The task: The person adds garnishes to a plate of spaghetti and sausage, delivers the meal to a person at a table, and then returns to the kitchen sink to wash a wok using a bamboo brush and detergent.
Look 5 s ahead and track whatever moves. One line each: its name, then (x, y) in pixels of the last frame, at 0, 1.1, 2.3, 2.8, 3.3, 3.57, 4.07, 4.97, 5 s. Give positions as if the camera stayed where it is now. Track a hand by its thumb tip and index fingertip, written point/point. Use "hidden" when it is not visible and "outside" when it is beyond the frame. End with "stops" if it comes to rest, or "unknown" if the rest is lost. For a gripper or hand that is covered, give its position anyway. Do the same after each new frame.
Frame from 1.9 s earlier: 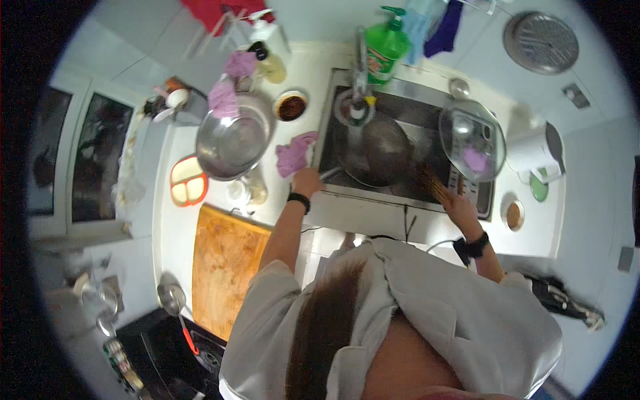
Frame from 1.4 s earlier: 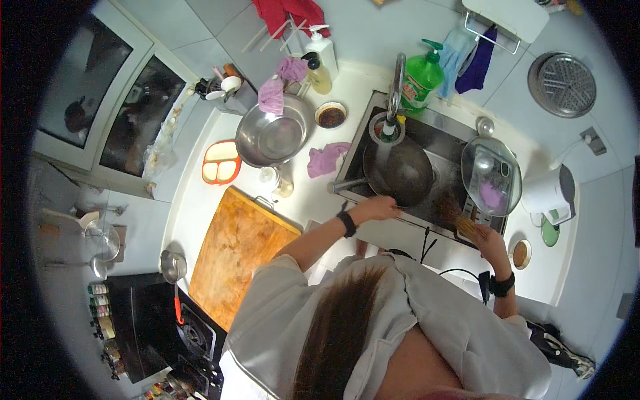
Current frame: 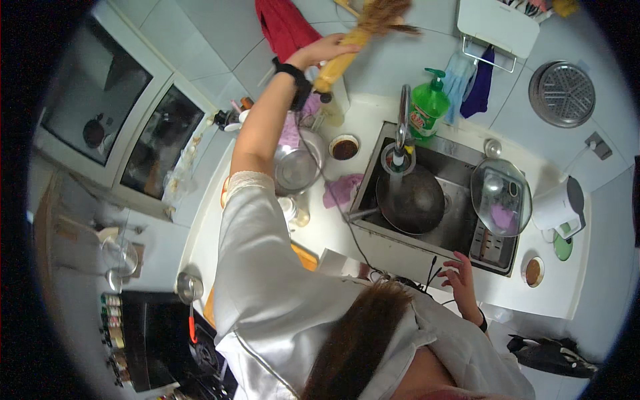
metal wok with long handle: (411, 200) (411, 200) (415, 200) (410, 200) (427, 205) (438, 202) (453, 184) (393, 214) (391, 215)
bamboo wok brush: (355, 42) (304, 67) (307, 91) stops
left hand: (363, 49)/(356, 43) (311, 92)/(301, 89) (384, 199)/(381, 189) (363, 223)/(363, 214) (385, 229)/(383, 228) (396, 238)/(398, 239) (415, 248)/(415, 247) (366, 281)/(357, 267) (364, 281)/(355, 267)
right hand: (451, 270)/(457, 252) (426, 188)/(430, 179) (419, 145)/(412, 137) (416, 186)/(418, 187) (390, 213)/(381, 211) (396, 221)/(387, 221) (411, 229)/(404, 232) (361, 271)/(353, 277) (360, 272)/(351, 278)

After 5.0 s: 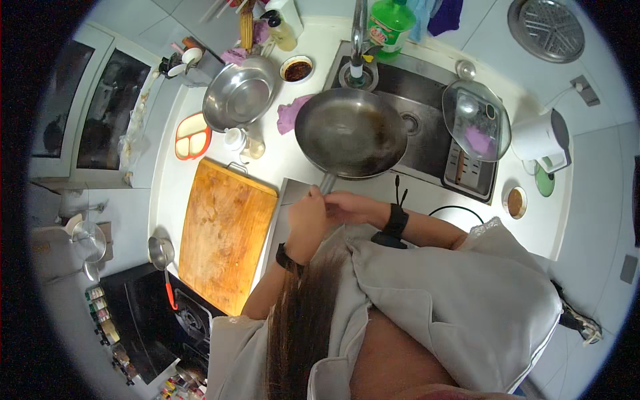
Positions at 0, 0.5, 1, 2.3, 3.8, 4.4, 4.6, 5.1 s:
metal wok with long handle: (351, 133) (341, 133) (349, 127) (368, 116) (361, 121) (359, 130) (376, 130) (382, 98)
left hand: (327, 209)/(315, 195) (317, 218)/(305, 208) (325, 217)/(331, 215) (354, 206)/(353, 209) (333, 221)/(337, 213) (354, 202)/(351, 202) (361, 190)/(357, 194) (384, 196)/(381, 193)
right hand: (321, 199)/(312, 208) (391, 95)/(385, 97) (386, 71)/(379, 59) (344, 190)/(349, 202) (391, 56)/(391, 53) (343, 212)/(335, 185) (356, 189)/(352, 173) (391, 162)/(395, 162)

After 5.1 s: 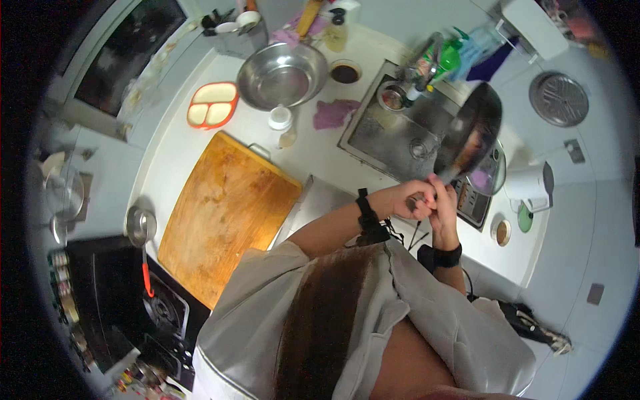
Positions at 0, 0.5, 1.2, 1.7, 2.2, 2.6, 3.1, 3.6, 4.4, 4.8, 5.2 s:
metal wok with long handle: (470, 130) (464, 199) (158, 347) (147, 349) (148, 333) (148, 321) stops
purple cleaning cloth: (335, 113) (335, 113) (335, 113) (335, 113) (335, 113) (335, 113) (335, 113) (331, 110) (362, 196) (199, 316) (197, 349)
left hand: (431, 205)/(427, 202) (420, 275)/(423, 250) (267, 392)/(240, 370) (209, 377)/(204, 372) (204, 364)/(201, 363) (200, 357)/(197, 353) (176, 366)/(169, 368) (233, 342)/(221, 335) (259, 329)/(247, 317) (235, 353)/(223, 348) (213, 357)/(201, 354)
right hand: (432, 178)/(430, 179) (424, 236)/(410, 219) (235, 382)/(229, 371) (195, 379)/(198, 375) (190, 362)/(194, 358) (189, 362)/(197, 358) (293, 220)/(295, 211) (325, 116)/(328, 100) (366, 202)/(362, 191) (210, 311)/(200, 309) (207, 341)/(195, 337)

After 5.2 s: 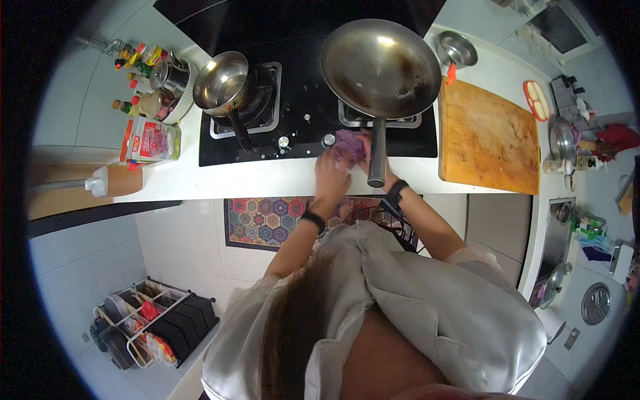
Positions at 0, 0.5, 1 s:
purple cleaning cloth: (349, 146) (327, 115) (294, 101)
left hand: (346, 172)/(346, 154) (334, 127)/(335, 120) (300, 106)/(299, 96)
right hand: (358, 155)/(359, 138) (412, 189)/(414, 178) (415, 195)/(415, 184)

